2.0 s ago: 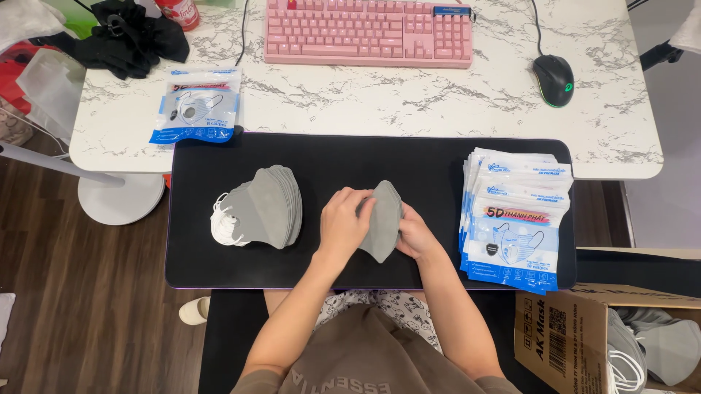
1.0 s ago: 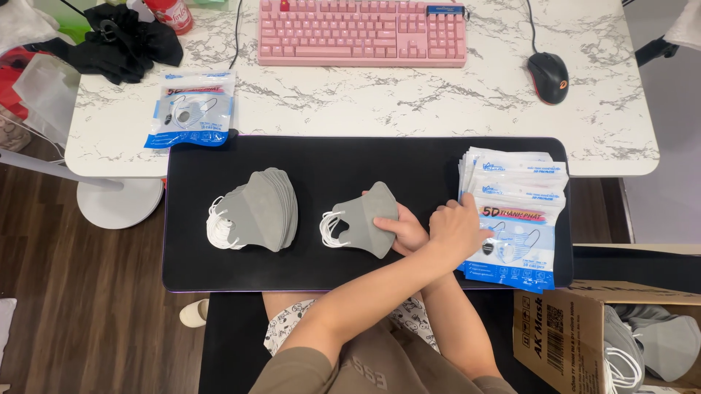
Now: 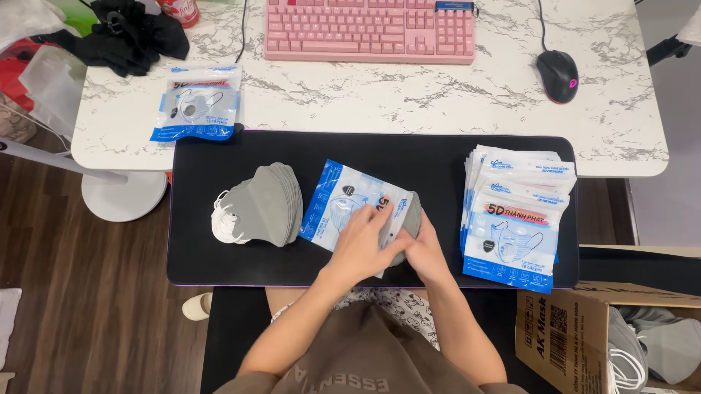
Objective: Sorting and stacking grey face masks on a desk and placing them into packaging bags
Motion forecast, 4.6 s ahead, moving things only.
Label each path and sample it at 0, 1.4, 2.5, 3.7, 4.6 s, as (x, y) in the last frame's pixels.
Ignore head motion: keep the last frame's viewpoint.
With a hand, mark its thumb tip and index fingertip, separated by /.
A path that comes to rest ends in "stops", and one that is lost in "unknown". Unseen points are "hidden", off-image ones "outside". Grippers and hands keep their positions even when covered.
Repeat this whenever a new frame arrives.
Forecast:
bunch of grey face masks: (407, 222) (396, 246) hidden hidden hidden
blue and white mask bag: (353, 210) (343, 212) (377, 226) (371, 257) (367, 272)
left hand: (411, 243)/(391, 208) (383, 251)/(383, 229) (380, 268)/(389, 253) (343, 254)/(340, 242) (341, 272)/(351, 276)
right hand: (388, 226)/(390, 202) (392, 253)/(394, 242) (387, 249)/(393, 241) (414, 255)/(434, 230) (392, 264)/(389, 264)

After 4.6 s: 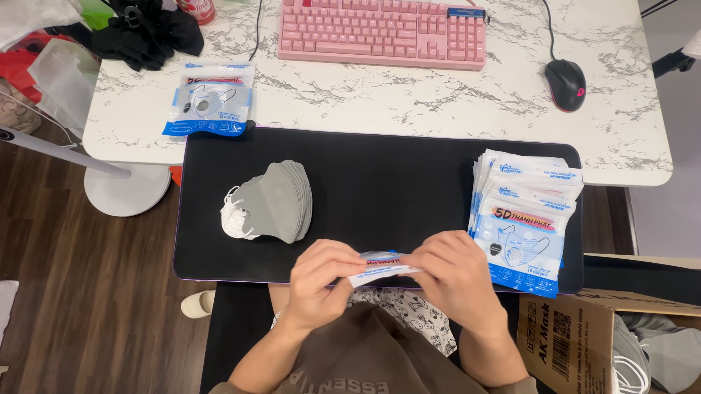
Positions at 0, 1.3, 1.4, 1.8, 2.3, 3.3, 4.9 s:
blue and white mask bag: (381, 266) (274, 93) (272, 100) stops
bunch of grey face masks: hidden hidden hidden hidden (279, 201) (269, 199) (382, 218)
left hand: (353, 267)/(363, 271) (265, 106)/(274, 94) (274, 132)/(275, 105) (287, 135)/(287, 103) (279, 195)/(280, 168) (259, 182)/(261, 173) unknown
right hand: (403, 260)/(400, 260) (371, 302)/(368, 294) (350, 330)/(341, 327) (327, 360)/(331, 347) (322, 335)/(328, 334) (407, 200)/(386, 197) (387, 217)/(376, 192)

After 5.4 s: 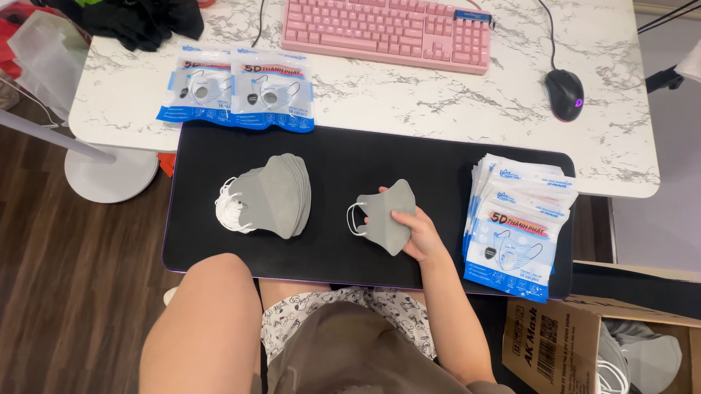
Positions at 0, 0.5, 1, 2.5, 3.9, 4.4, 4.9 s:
right hand: (390, 215)/(379, 190) (390, 216)/(380, 193) (398, 208)/(382, 187) (413, 199)/(389, 189) (392, 213)/(380, 193) stops

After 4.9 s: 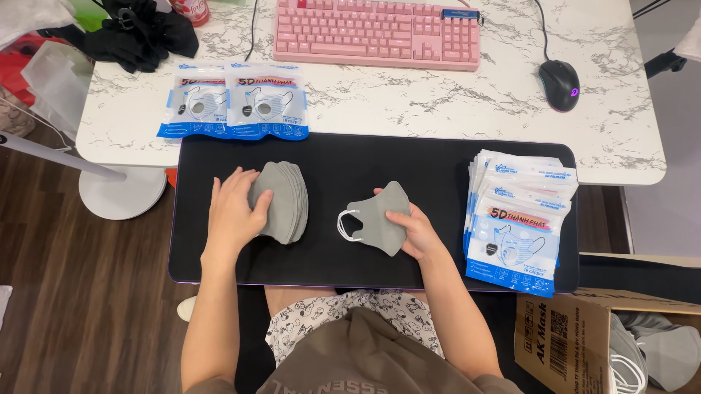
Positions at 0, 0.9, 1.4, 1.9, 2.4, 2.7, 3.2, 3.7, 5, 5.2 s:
grey face mask: (272, 202) (376, 221) hidden hidden hidden hidden hidden hidden hidden hidden
left hand: (271, 191)/(258, 174) (370, 203)/(371, 195) (377, 197)/(375, 191) (368, 200)/(364, 187) (269, 184)/(270, 168) (272, 186)/(265, 169) (273, 184)/(261, 174) (278, 189)/(277, 191) (386, 191)/(382, 186) (372, 193)/(369, 180)

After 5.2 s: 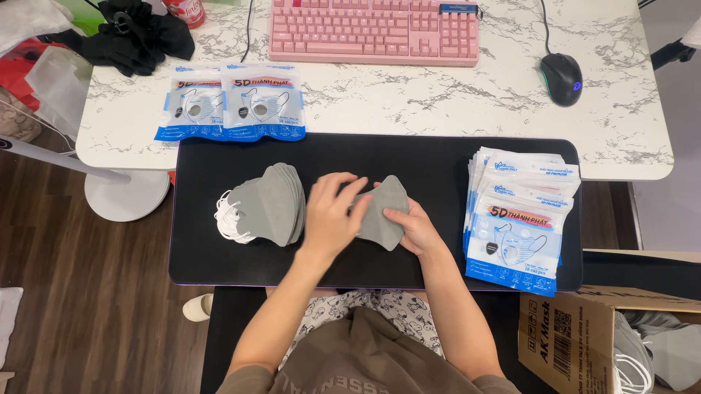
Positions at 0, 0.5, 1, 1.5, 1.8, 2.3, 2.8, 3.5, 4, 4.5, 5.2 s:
grey face mask: (264, 206) (264, 206) (264, 206) (270, 206) (265, 208) (321, 213) hidden hidden hidden hidden hidden
grey face mask: hidden hidden hidden hidden hidden hidden (266, 204) (266, 204) (266, 204) (270, 205) (322, 202)
left hand: (366, 193)/(364, 180) (269, 186)/(262, 166) (272, 186)/(262, 173) (257, 184)/(256, 177) (258, 188)/(258, 176) (322, 195)/(323, 188) (379, 190)/(378, 184) (368, 196)/(364, 179) (258, 189)/(256, 170) (273, 191)/(260, 175) (315, 196)/(310, 188)

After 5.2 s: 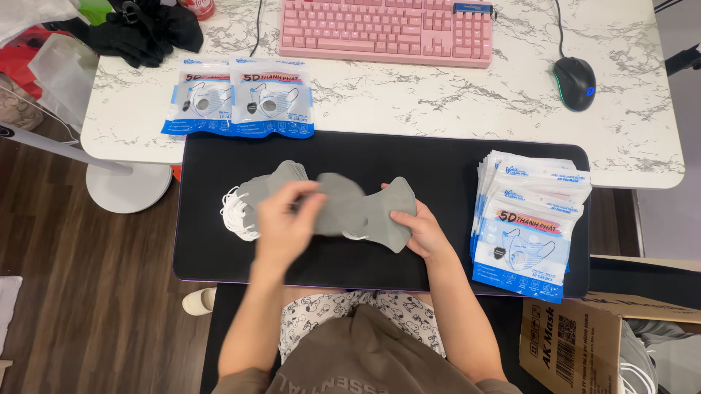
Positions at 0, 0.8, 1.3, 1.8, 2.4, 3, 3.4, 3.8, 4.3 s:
grey face mask: hidden (274, 206) (274, 206) (274, 206) (274, 197) (373, 223) hidden hidden hidden
left hand: (325, 197)/(320, 188) (388, 194)/(385, 187) (354, 200)/(348, 183) (277, 188)/(266, 171) (258, 172)/(255, 168) (365, 201)/(364, 193) (387, 194)/(383, 188) (390, 192)/(384, 187) (358, 187)/(349, 176)
right hand: (389, 212)/(383, 194) (393, 213)/(386, 198) (388, 213)/(384, 195) (387, 214)/(384, 196) (386, 213)/(383, 196) (389, 214)/(386, 200) (407, 200)/(392, 195) (392, 212)/(388, 199) (387, 213)/(385, 195)

